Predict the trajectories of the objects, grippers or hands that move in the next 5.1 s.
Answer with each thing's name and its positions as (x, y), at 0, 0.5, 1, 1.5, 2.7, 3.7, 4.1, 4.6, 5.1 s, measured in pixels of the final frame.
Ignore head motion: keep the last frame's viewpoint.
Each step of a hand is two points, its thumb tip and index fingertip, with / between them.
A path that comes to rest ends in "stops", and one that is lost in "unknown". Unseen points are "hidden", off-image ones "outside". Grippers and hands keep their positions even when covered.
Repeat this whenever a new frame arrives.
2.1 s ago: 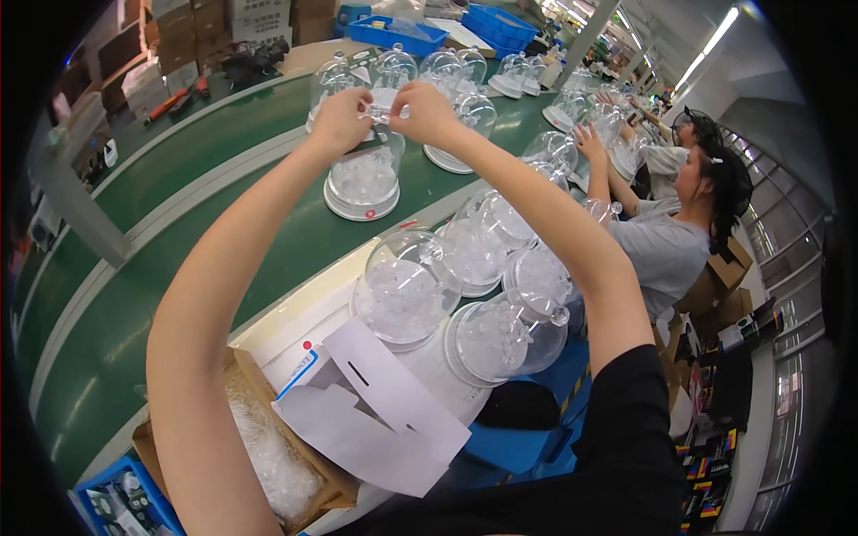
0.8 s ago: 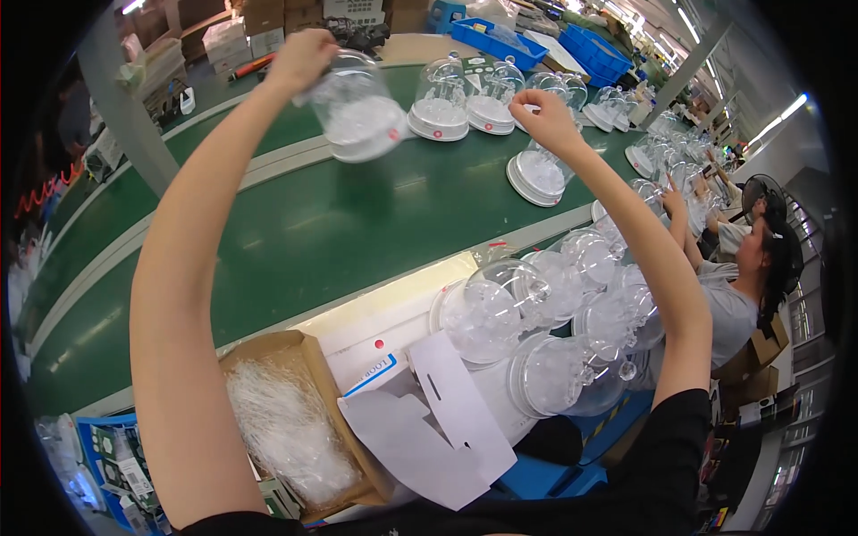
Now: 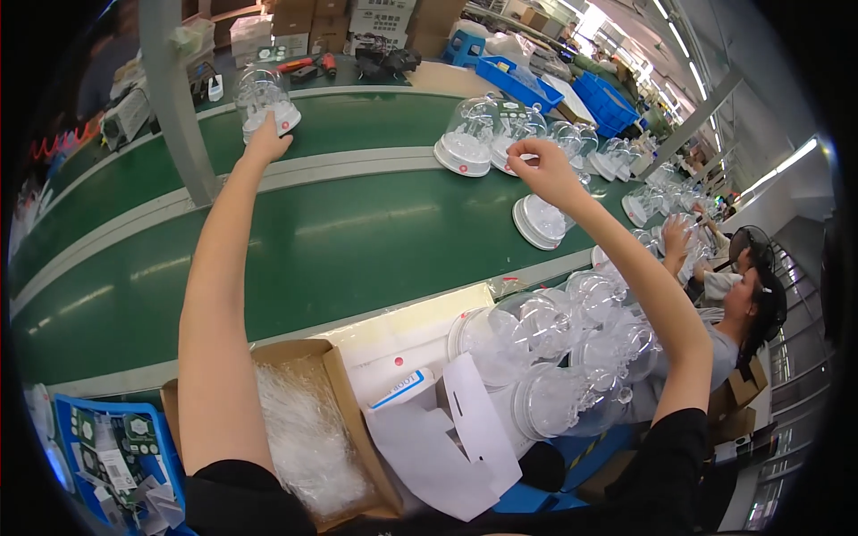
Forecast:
clear dome ornament with white base: (267, 107) (159, 147) stops
green and white folded hang tag: hidden (246, 443) (246, 443) (247, 434) (219, 400) (234, 412) (249, 425) (244, 452) (257, 445)
left hand: (291, 135)/(270, 108) (275, 357)/(280, 309) (214, 405)/(214, 394) (260, 448)/(235, 395) (221, 422)/(213, 402) (235, 412)/(231, 398) (243, 417)/(245, 404) (250, 425)/(249, 415) (251, 430)/(250, 405)
right hand: (512, 159)/(513, 159) (495, 249)/(497, 243) (303, 442)/(293, 422) (275, 403)/(280, 399) (266, 405)/(265, 397) (263, 382)/(261, 381) (269, 378)/(267, 385) (263, 388)/(259, 390) (265, 403)/(263, 402)

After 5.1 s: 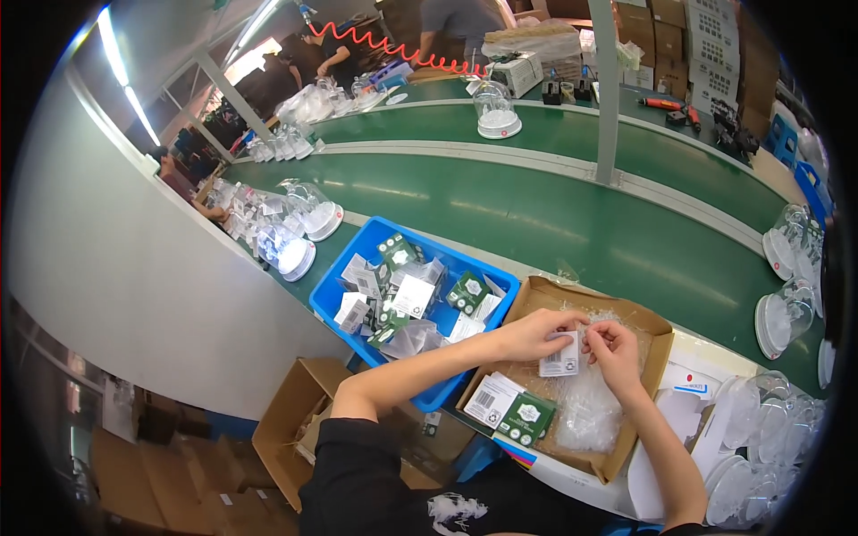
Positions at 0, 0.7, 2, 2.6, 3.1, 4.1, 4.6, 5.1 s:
green and white folded hang tag: (559, 355) (567, 350) (569, 358) (568, 355) (578, 356) (554, 355) (556, 361) (565, 351)
left hand: (572, 340)/(584, 324) (566, 336)/(566, 331) (572, 343)/(570, 335) (573, 342)/(569, 334) (573, 338)/(576, 331) (569, 325)/(564, 325) (571, 327)/(569, 334) (574, 320)/(573, 322)

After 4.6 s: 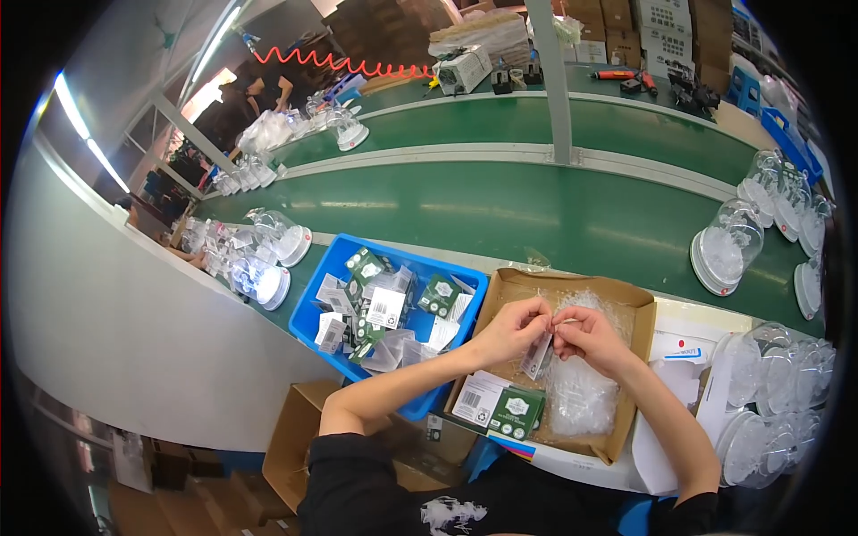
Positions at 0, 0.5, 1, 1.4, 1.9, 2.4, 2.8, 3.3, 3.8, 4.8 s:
green and white folded hang tag: (539, 355) (546, 344) (552, 340) (550, 342) (553, 346) (552, 348) (552, 348) (549, 340) (549, 334) (646, 284)
left hand: (548, 319)/(548, 326) (550, 312)/(549, 313) (552, 315)/(558, 312) (554, 318)/(555, 314) (555, 321)/(556, 319) (556, 323)/(555, 323) (556, 323)/(553, 323) (540, 319)/(553, 294) outside (640, 284)/(649, 226)
right hand: (563, 324)/(552, 328) (568, 317)/(556, 311) (574, 311)/(565, 305) (575, 308)/(564, 304) (568, 318)/(565, 317) (566, 322)/(564, 319) (564, 322)/(563, 322) (573, 312)/(571, 313) (564, 307)/(563, 308) (676, 235)/(665, 234)

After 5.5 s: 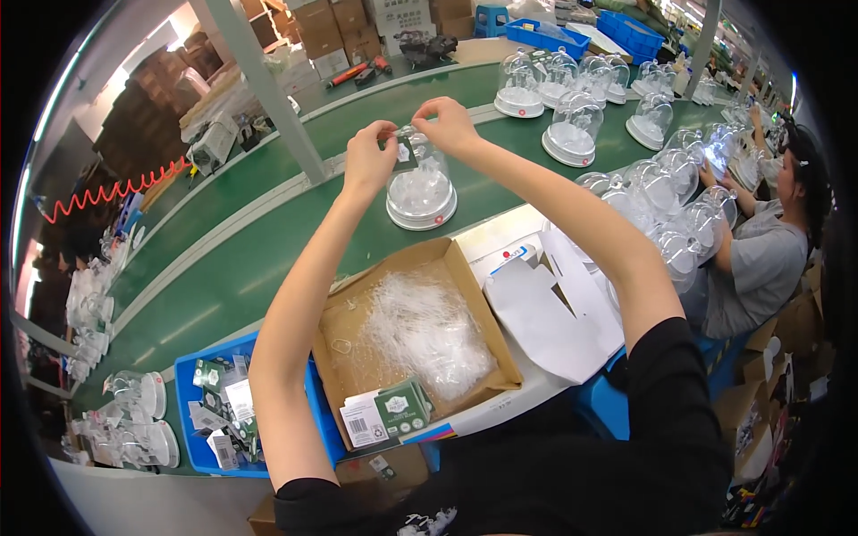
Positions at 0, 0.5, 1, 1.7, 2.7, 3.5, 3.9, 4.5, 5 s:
clear dome ornament with white base: (420, 185) (420, 185) (420, 185) (361, 208) (385, 97) (276, 207) stops
green and white folded hang tag: (404, 154) hidden hidden hidden (345, 113) hidden hidden hidden hidden
green and white folded hang tag: (385, 415) (385, 415) (385, 415) (385, 415) (385, 415) (385, 415) (385, 415) (383, 413) (377, 391)
left hand: (393, 138)/(393, 128) (399, 146)/(397, 135) (412, 142)/(412, 140) (375, 156)/(375, 144) (350, 86)/(345, 78) (384, 203)/(388, 185) (394, 408)/(384, 381) (388, 393)/(387, 385) (369, 366)/(364, 370)
right hand: (413, 123)/(417, 121) (422, 135)/(428, 132) (423, 137)/(427, 140) (441, 189)/(441, 180) (585, 382)/(587, 374) (593, 375)/(593, 367) (461, 361)/(456, 343) (418, 317)/(416, 314) (409, 296)/(403, 293)

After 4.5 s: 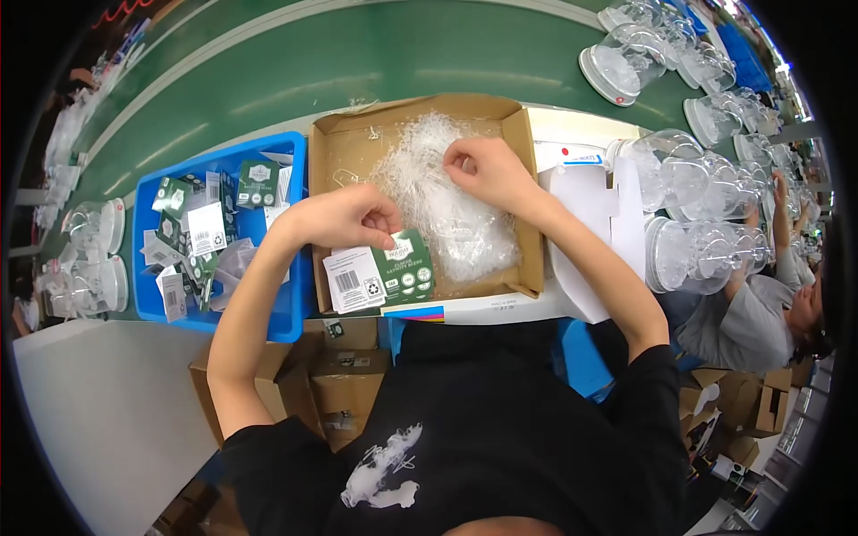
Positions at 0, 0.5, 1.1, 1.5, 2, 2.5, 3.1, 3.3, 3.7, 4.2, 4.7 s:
green and white folded hang tag: (378, 272) (380, 243) (375, 171) (396, 173) (410, 150) (386, 179) (368, 211) (370, 214) (383, 220) (409, 193) (405, 201)
left hand: (392, 249)/(391, 239) (380, 210)/(371, 214) (366, 164)/(378, 134) (387, 166)/(388, 153) (392, 164)/(394, 140) (381, 146)/(389, 140) (392, 160)/(393, 157) (395, 162)/(396, 164) (405, 172)/(404, 169) (399, 172)/(406, 155) (400, 172)/(405, 163)
right hand: (453, 171)/(450, 168) (458, 143)/(452, 137) (464, 127)/(455, 133) (434, 186)/(438, 176) (430, 198)/(435, 192) (453, 132)/(441, 134) (450, 136)/(438, 140) (447, 137)/(435, 142) (432, 177)/(427, 172) stops

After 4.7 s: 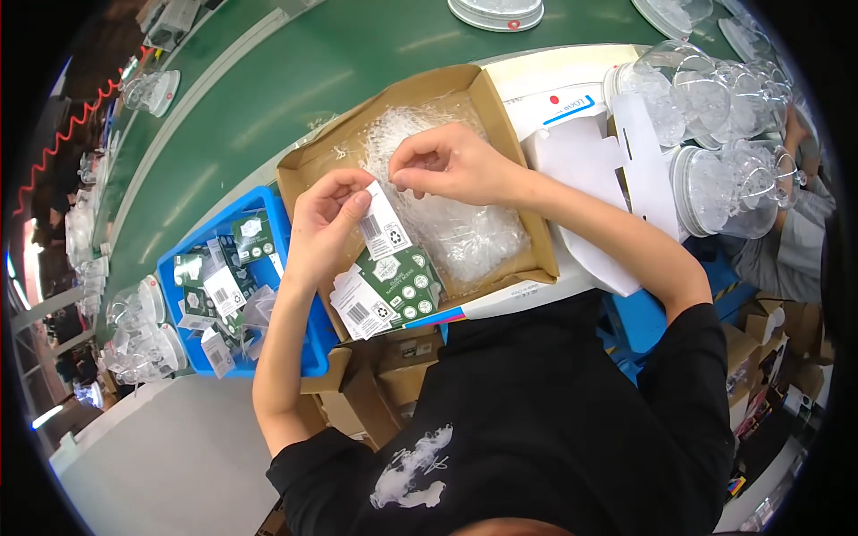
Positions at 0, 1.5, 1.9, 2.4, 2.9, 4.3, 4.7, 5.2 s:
green and white folded hang tag: (382, 222) (385, 232) (385, 225) (392, 142) (423, 136) (423, 137) stops
left hand: (367, 195)/(372, 181) (383, 201)/(378, 193) (365, 194)/(364, 193) (353, 131)/(356, 137) (385, 108)/(387, 119) (404, 103)/(403, 93) (409, 105)/(409, 95) (399, 101)/(395, 93)
right hand: (402, 182)/(395, 181) (399, 199)/(393, 198) (401, 134)/(390, 143) (419, 96)/(401, 109) (441, 86)/(418, 81) (431, 93)/(425, 96) (430, 98)/(423, 103) (422, 104)/(407, 103)

